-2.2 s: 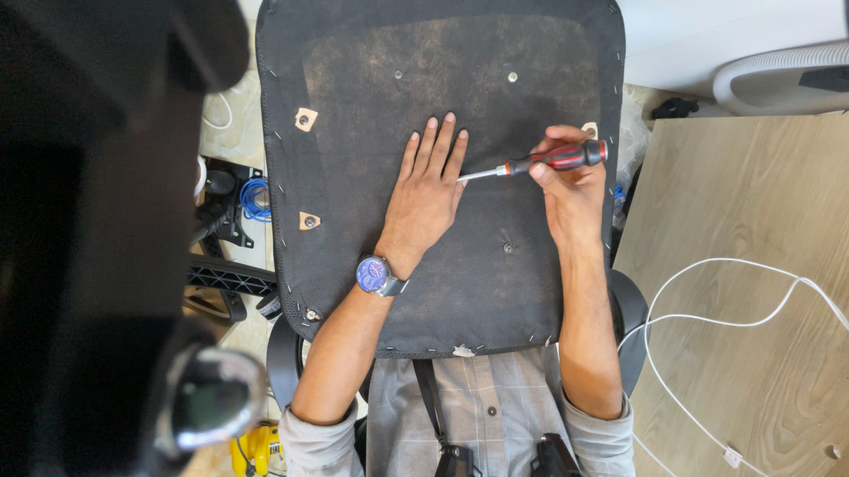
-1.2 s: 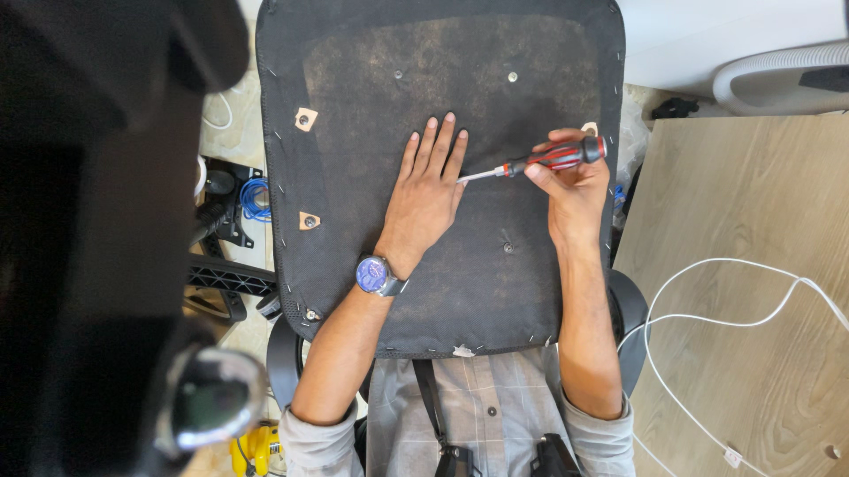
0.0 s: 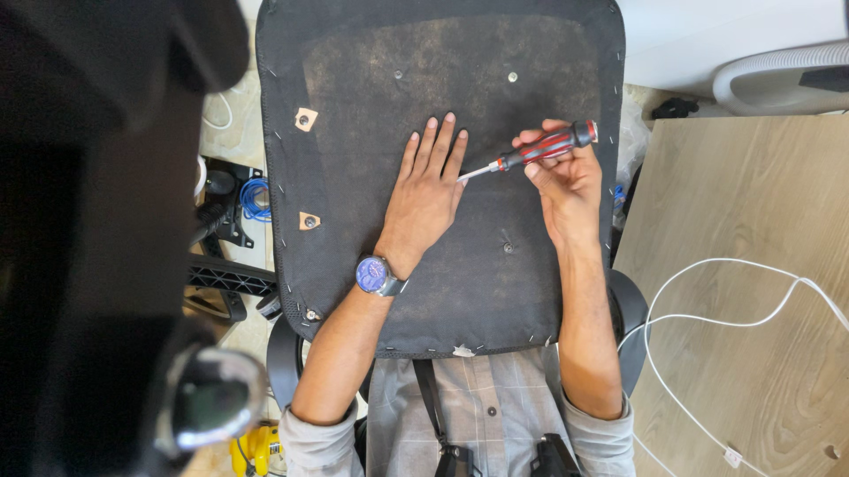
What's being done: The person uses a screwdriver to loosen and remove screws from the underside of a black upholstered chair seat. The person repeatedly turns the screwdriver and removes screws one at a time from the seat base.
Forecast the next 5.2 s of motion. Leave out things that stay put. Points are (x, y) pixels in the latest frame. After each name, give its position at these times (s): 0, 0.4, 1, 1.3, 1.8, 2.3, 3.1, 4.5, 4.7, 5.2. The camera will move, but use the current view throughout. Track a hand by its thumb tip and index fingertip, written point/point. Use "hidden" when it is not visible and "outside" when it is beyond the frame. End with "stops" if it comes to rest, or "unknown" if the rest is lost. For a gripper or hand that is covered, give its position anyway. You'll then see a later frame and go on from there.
left hand: (465, 179)/(461, 131) (466, 179)/(462, 132) (466, 179)/(462, 133) (467, 180)/(463, 133) (467, 179)/(461, 133) (471, 189)/(466, 136) (468, 186)/(472, 153) (474, 180)/(464, 131) stops
right hand: (526, 170)/(547, 133) (529, 168)/(553, 129) (527, 171)/(547, 135) (523, 172)/(548, 131) (526, 174)/(549, 134) (535, 158)/(553, 136) (540, 161)/(565, 123) (533, 169)/(555, 132) (532, 165)/(555, 128) (527, 171)/(551, 133)

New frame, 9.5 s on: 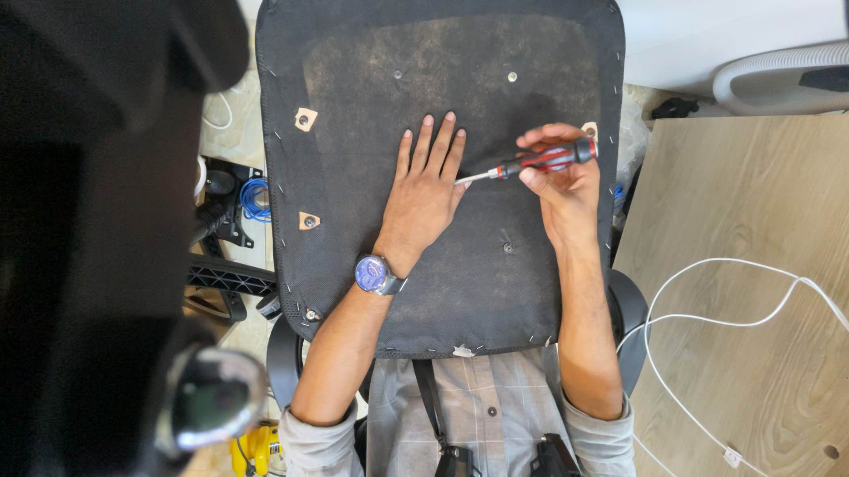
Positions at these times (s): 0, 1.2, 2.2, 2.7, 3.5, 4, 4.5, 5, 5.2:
red and black screwdriver: (532, 163) (523, 187) (538, 164) (539, 169) (526, 158) (529, 157) (527, 160) (527, 155) (525, 151)
left hand: (472, 181)/(460, 132) (467, 187)/(470, 168) (470, 188)/(469, 146) unknown
right hand: (519, 172)/(546, 136) (496, 195)/(519, 161) (514, 166)/(540, 127) (522, 161)/(544, 131) (508, 174)/(534, 138) (515, 168)/(542, 130) stops

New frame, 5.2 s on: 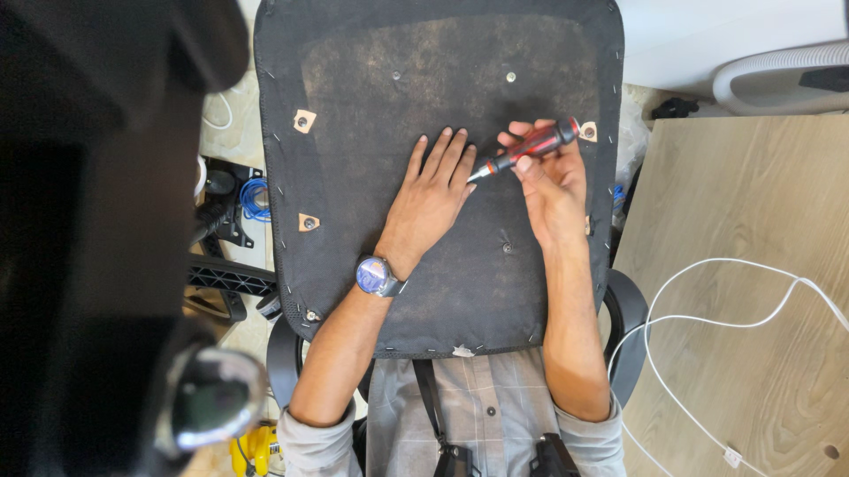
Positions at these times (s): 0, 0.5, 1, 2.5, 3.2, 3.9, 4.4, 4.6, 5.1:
red and black screwdriver: (524, 150) (506, 179) (426, 148) (437, 142) (434, 145) (429, 144) (434, 153) (445, 145) (446, 139)
left hand: (473, 189)/(471, 146) (508, 230)/(503, 138) (432, 127)/(403, 103) (448, 156)/(431, 112) (450, 152)/(429, 108) (452, 158)/(425, 111) (460, 167)/(435, 116) (457, 168)/(436, 104) (458, 170)/(435, 103)
right hand: (516, 160)/(541, 127) (488, 194)/(521, 153) (448, 183)/(463, 167) (470, 161)/(459, 148) (436, 190)/(466, 123) (437, 192)/(463, 127) (442, 193)/(462, 129) (442, 193)/(467, 126) (443, 194)/(469, 124)

